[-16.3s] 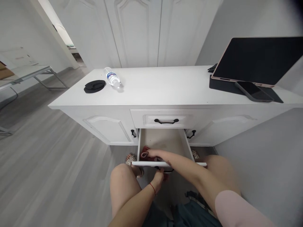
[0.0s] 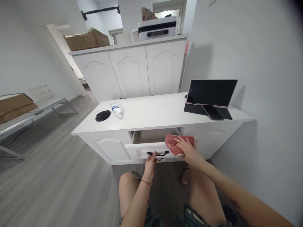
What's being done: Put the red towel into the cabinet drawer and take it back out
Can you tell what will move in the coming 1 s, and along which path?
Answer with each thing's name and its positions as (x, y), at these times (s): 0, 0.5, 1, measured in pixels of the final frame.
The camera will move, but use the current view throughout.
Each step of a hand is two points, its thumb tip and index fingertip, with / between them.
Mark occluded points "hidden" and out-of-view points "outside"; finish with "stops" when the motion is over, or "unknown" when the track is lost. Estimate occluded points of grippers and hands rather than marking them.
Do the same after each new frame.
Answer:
red towel: (178, 144) (144, 147) (140, 150)
right hand: (179, 151)/(172, 142) (142, 153)/(138, 152) (142, 160)/(136, 160)

